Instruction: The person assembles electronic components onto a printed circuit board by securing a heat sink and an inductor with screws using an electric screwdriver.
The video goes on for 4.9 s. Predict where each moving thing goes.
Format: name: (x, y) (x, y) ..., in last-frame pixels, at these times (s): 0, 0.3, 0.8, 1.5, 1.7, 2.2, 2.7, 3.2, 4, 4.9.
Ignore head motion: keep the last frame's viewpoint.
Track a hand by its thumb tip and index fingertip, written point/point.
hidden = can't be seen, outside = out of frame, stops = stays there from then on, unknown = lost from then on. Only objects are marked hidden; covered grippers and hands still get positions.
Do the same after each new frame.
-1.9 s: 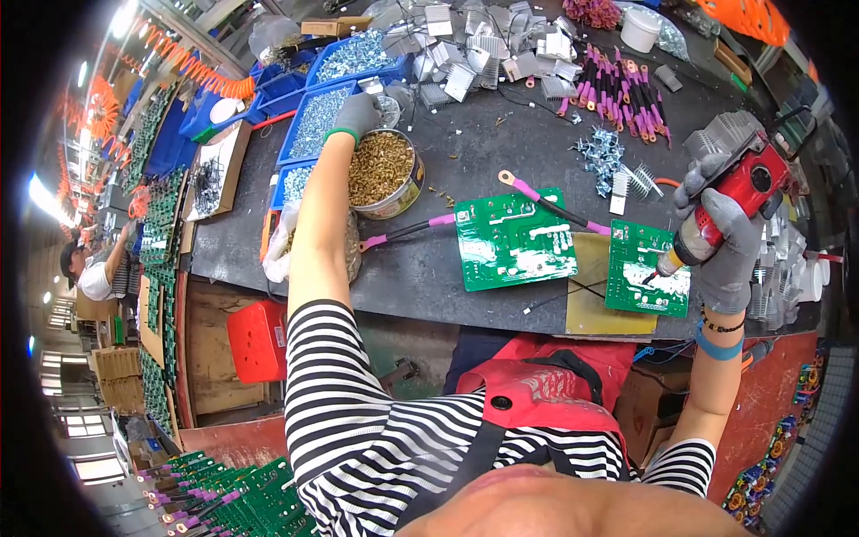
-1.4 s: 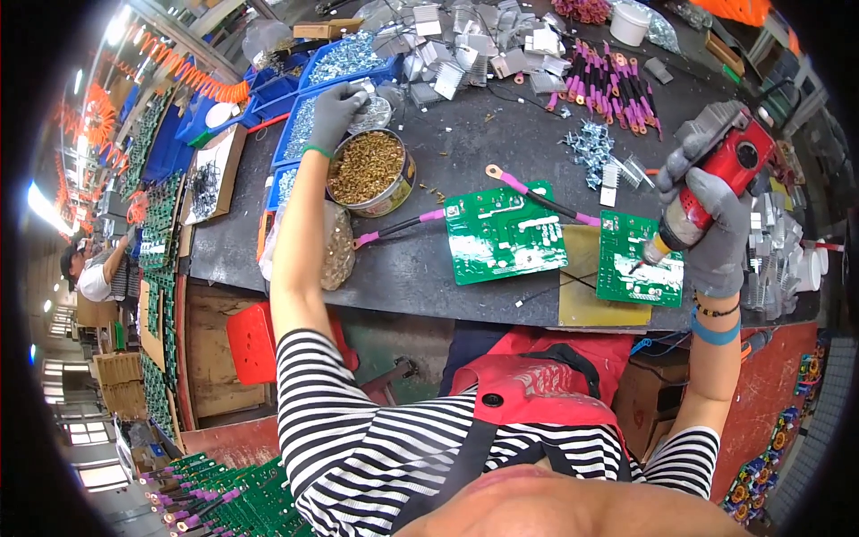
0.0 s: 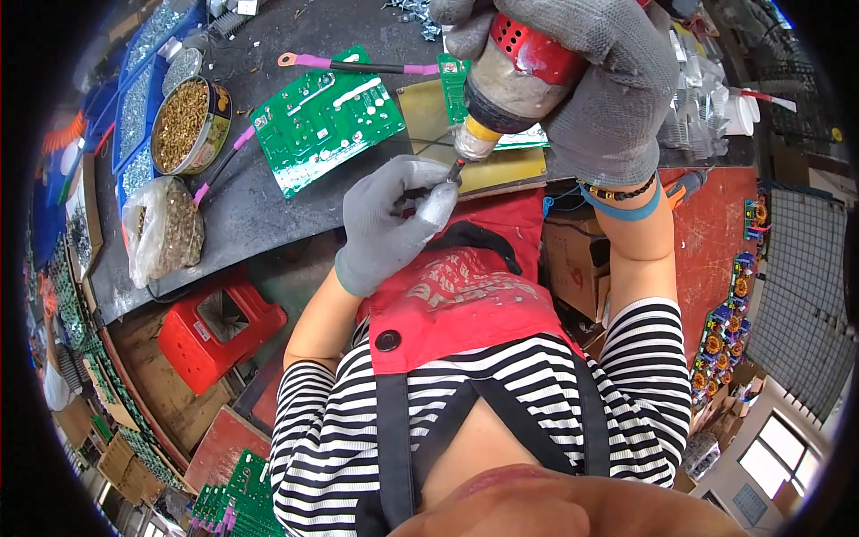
red pneumatic screwdriver: (521, 74) (535, 66) (544, 65) (462, 9) outside outside (373, 9) (370, 15) (370, 26) (558, 62)
green circuit board with pink-ended cable: (326, 121) (326, 121) (326, 121) (356, 108) (352, 106) (355, 119) (355, 123) (362, 123) (365, 122) (331, 115)
left hand: (445, 196)/(442, 180) (451, 189)/(448, 171) (444, 177)/(448, 166) (351, 96)/(343, 85) (348, 100)/(344, 93) (349, 84)/(345, 70) (336, 88)/(334, 72) (341, 82)/(341, 68) (340, 83)/(340, 63) (444, 144)/(458, 147)

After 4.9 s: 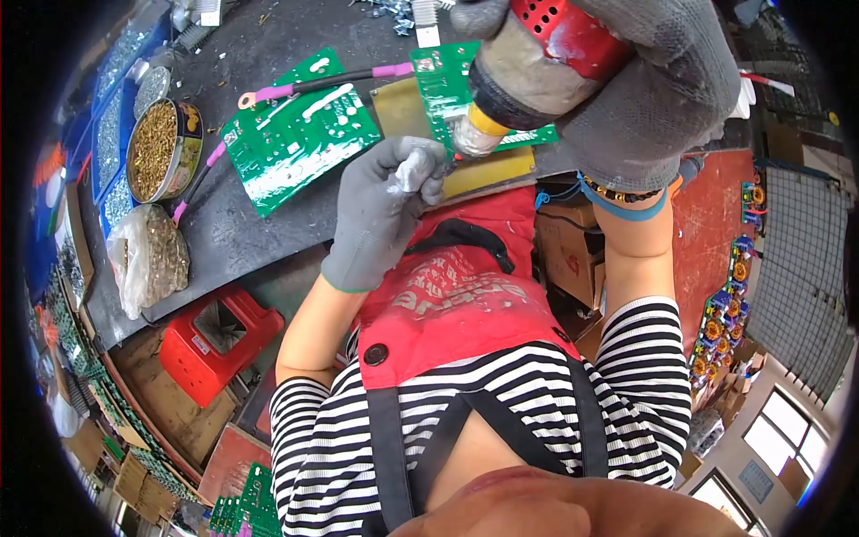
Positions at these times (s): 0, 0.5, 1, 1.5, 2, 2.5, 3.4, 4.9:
red pneumatic screwdriver: (544, 60) (533, 75) (550, 70) (567, 15) (554, 21) (554, 22) outside outside
green circuit board with pink-ended cable: (299, 134) (299, 134) (299, 134) (299, 134) (299, 134) (299, 134) (296, 138) outside
green circuit board with pink-ended cable: (454, 91) (454, 91) (454, 91) (512, 103) (510, 103) (512, 105) (464, 106) (294, 354)
left hand: (421, 154)/(437, 155) (451, 160)/(467, 182) (446, 138)/(490, 149) (499, 150)/(500, 39) (495, 148)/(497, 40) (494, 148)/(497, 41) (201, 192)/(208, 195) outside

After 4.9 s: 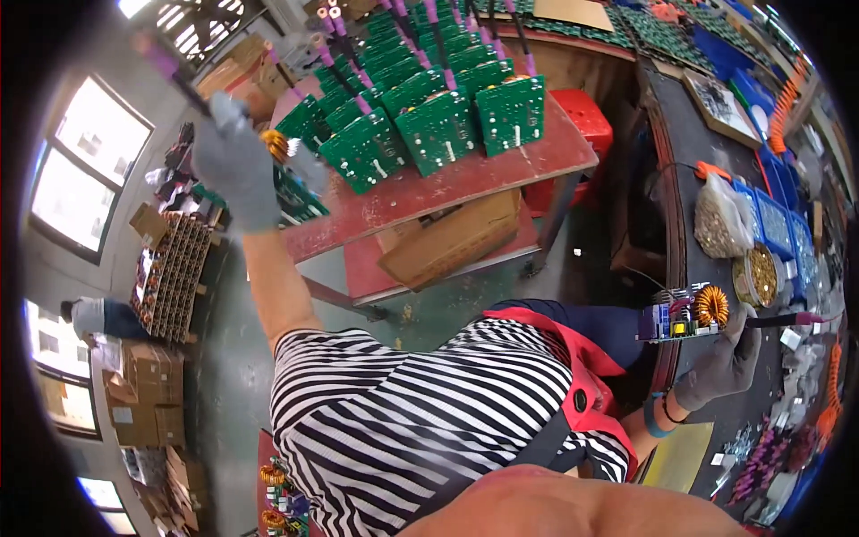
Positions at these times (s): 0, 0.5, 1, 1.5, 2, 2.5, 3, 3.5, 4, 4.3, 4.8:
green circuit board with pink-ended cable: (289, 181) (298, 157) (297, 152) (297, 152) (297, 152) hidden hidden hidden hidden hidden hidden
green circuit board with pink-ended cable: (682, 315) (668, 307) (603, 300) (415, 238) (304, 188) hidden hidden hidden hidden hidden hidden
left hand: (218, 103)/(232, 123) (294, 92)/(286, 103) (566, 243)/(568, 193) (340, 176)/(354, 170) (289, 123)/(281, 129) (474, 140)/(471, 118) (692, 439)/(698, 449) (674, 449)/(677, 454) (663, 456)/(668, 459) (665, 459)/(671, 460) (664, 450)/(672, 447)
right hand: (746, 319)/(753, 311) (721, 304)/(726, 298) (639, 276)/(652, 268) (518, 277)/(540, 237) (582, 258)/(597, 239) (622, 270)/(633, 256) (687, 494)/(696, 491) outside outside outside outside

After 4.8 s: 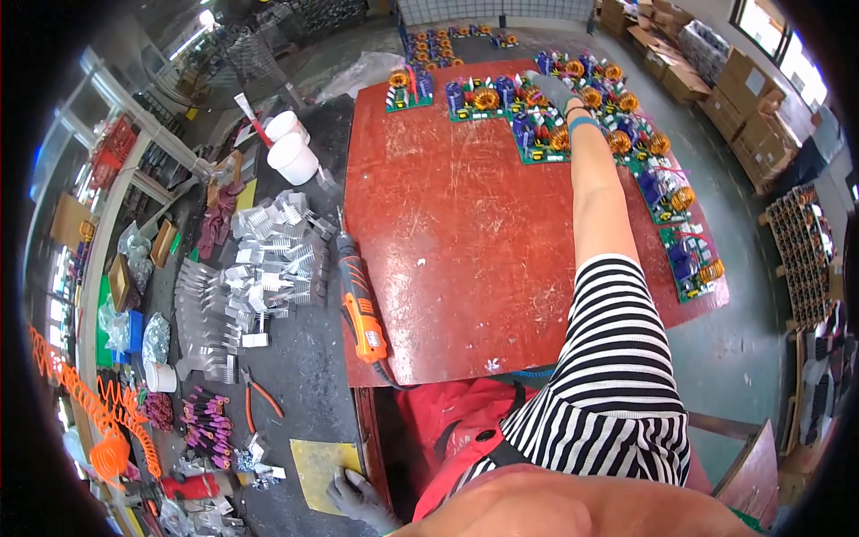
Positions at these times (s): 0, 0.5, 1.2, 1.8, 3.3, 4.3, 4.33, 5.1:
circuit board with copper inductor: (544, 137) (544, 137) (442, 300) (344, 488) (313, 508) stops
circuit board with copper inductor: (523, 94) (534, 103) (512, 237) (417, 317) (321, 417) stops
orange and grey electric screwdriver: (360, 306) (360, 306) (360, 306) (360, 306) (392, 326) (325, 374) (328, 375) (392, 415)
aluminium finned heat sink: hidden hidden hidden hidden (229, 368) (297, 395) (298, 396) (292, 414)
left hand: (349, 471)/(339, 470) (351, 467)/(342, 466) (448, 332)/(432, 290) (389, 497)/(350, 482) (225, 366)/(208, 368) (306, 395)/(277, 381) (307, 395)/(278, 381) (276, 494)/(265, 492)
right hand: (533, 73)/(540, 77) (536, 116)/(538, 100) (500, 258)/(504, 230) (433, 330)/(419, 303) (399, 343)/(390, 339) (350, 414)/(342, 377) (350, 414)/(342, 377) (425, 449)/(394, 428)

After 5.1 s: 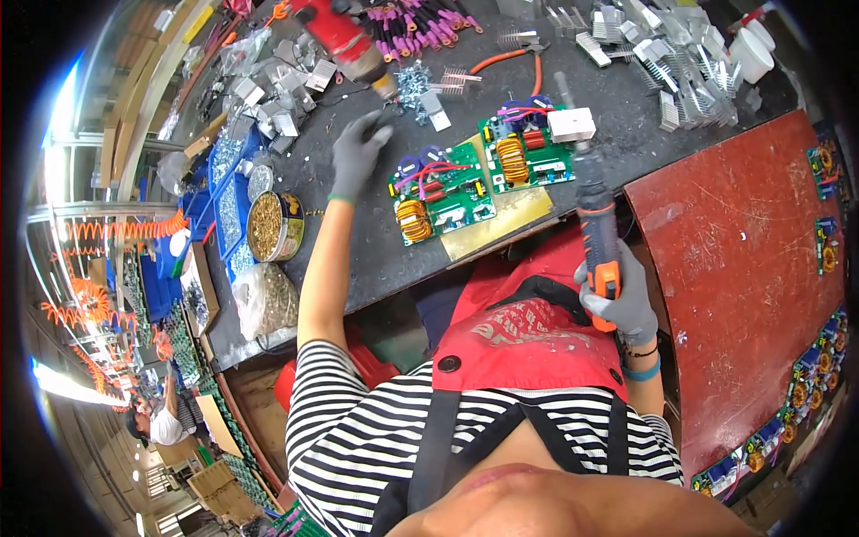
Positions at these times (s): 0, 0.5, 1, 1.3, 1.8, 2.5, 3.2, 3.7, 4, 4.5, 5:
orange and grey electric screwdriver: (599, 242) (537, 280) (543, 295) (552, 295) (564, 296) (570, 302) (600, 288) (592, 285) (588, 286) (584, 274) (585, 271)
left hand: (385, 131)/(375, 117) (385, 165)/(382, 151) (434, 205)/(435, 173) (445, 199)/(443, 171) (462, 196)/(462, 170) (481, 192)/(481, 165) (543, 165)/(547, 109) (555, 126)/(563, 99) (554, 128)/(562, 104) (555, 128)/(557, 99) (553, 128)/(564, 105)
right hand: (586, 296)/(591, 251) (562, 339)/(556, 288) (566, 354)/(562, 297) (572, 350)/(579, 292) (580, 353)/(589, 297) (587, 357)/(593, 302) (582, 341)/(597, 303) (572, 329)/(588, 299) (566, 330)/(584, 303) (563, 313)/(575, 294) (559, 317)/(572, 293)

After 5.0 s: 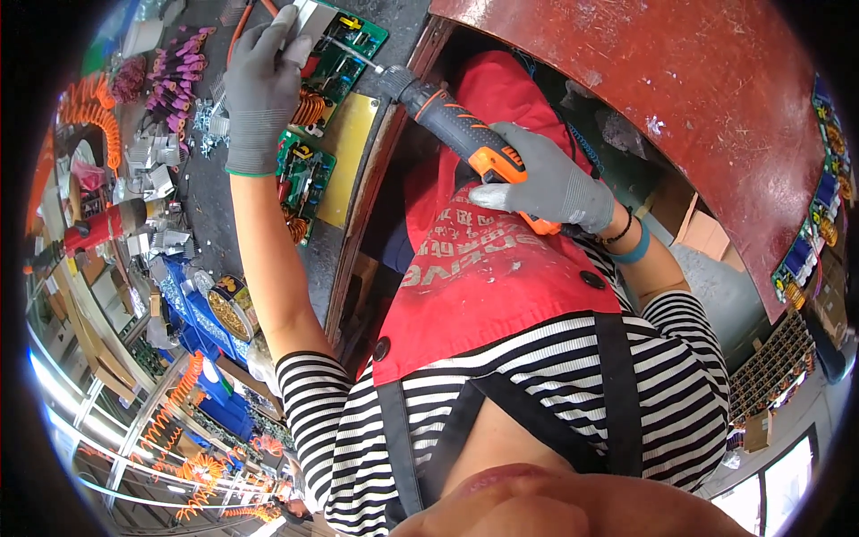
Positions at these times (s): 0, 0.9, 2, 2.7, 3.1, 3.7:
orange and grey electric screwdriver: (460, 133) (463, 124) (494, 146) (425, 177) (406, 197) (400, 211)
left hand: (306, 39)/(294, 11) (314, 46)/(293, 13) (227, 189)/(226, 188) (239, 153)/(233, 153) (221, 207)/(218, 195) (240, 236)/(226, 226)
right hand: (475, 203)/(480, 160) (483, 183)/(491, 121) (529, 209)/(495, 159) (472, 238)/(434, 183) (458, 250)/(420, 202) (460, 266)/(420, 220)

